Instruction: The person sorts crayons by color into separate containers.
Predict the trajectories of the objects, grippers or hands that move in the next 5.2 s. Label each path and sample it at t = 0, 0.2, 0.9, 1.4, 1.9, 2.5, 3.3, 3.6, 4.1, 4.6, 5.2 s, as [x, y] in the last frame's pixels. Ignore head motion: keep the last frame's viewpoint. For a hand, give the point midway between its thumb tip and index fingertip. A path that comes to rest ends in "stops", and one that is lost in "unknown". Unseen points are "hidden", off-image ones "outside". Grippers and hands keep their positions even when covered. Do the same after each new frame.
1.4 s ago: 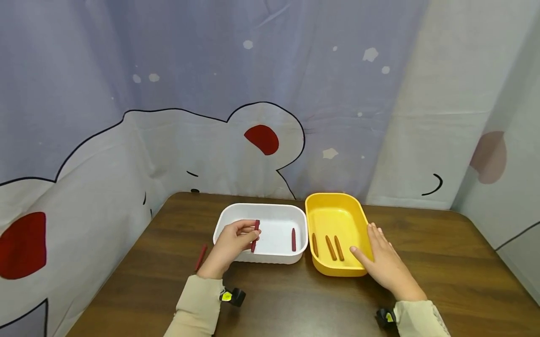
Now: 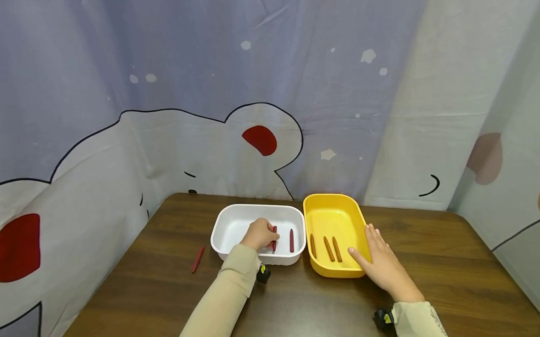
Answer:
red crayon: [198, 259] [198, 259] [198, 259] [198, 259] hidden hidden hidden hidden [200, 254] [199, 249] [199, 241]
left hand: [273, 236] [273, 236] [271, 231] [261, 222] [238, 220] [209, 222] [199, 242] [199, 247] [201, 252] [198, 250] [199, 239]

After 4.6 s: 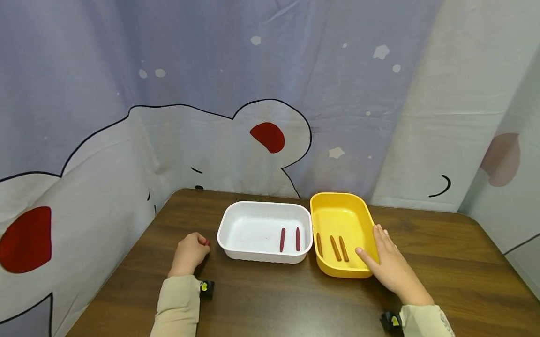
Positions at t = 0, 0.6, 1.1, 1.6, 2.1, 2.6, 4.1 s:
red crayon: [205, 245] [206, 237] [215, 235] [223, 231] [243, 231] [259, 230] [265, 238]
left hand: [204, 246] [206, 236] [216, 224] [225, 220] [245, 222] [259, 222] [263, 232]

